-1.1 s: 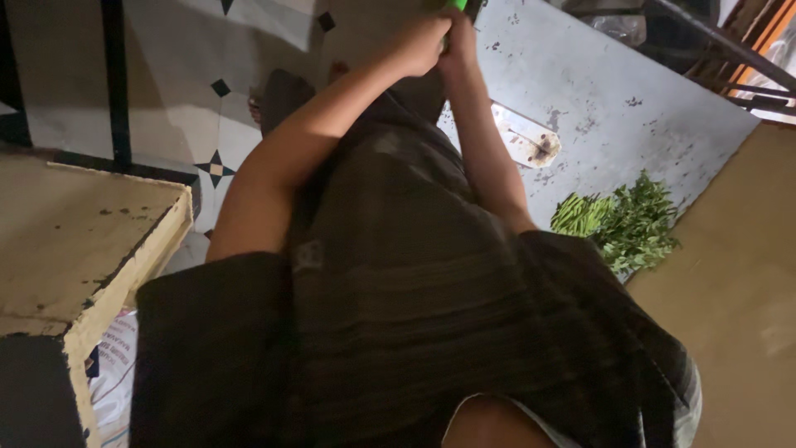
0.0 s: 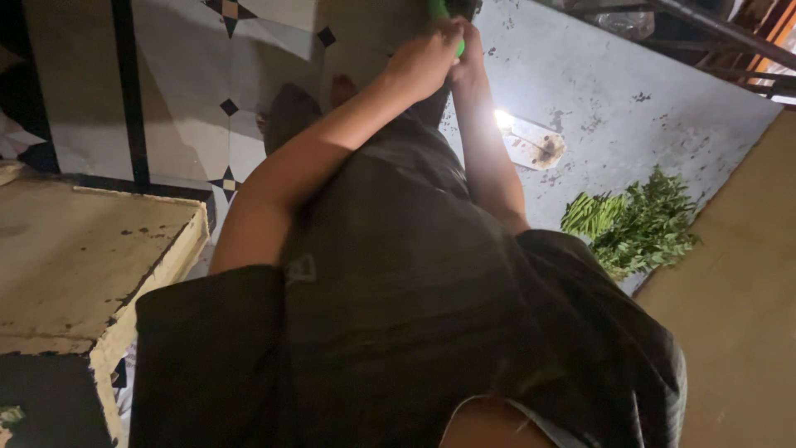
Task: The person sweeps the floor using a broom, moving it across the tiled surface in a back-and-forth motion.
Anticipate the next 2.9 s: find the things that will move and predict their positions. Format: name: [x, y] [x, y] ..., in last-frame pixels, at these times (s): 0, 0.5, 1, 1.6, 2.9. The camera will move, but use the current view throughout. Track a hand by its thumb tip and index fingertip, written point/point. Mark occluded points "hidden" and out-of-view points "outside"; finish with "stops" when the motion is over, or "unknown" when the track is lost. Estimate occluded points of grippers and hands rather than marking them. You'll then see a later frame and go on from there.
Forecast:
broom with green handle: [442, 12] [460, 1] [481, 4] [335, 64] [379, 18]
left hand: [450, 53]/[453, 29] [439, 43]/[448, 21] [466, 21]/outside [416, 113]/[386, 113] [425, 116]/[409, 73]

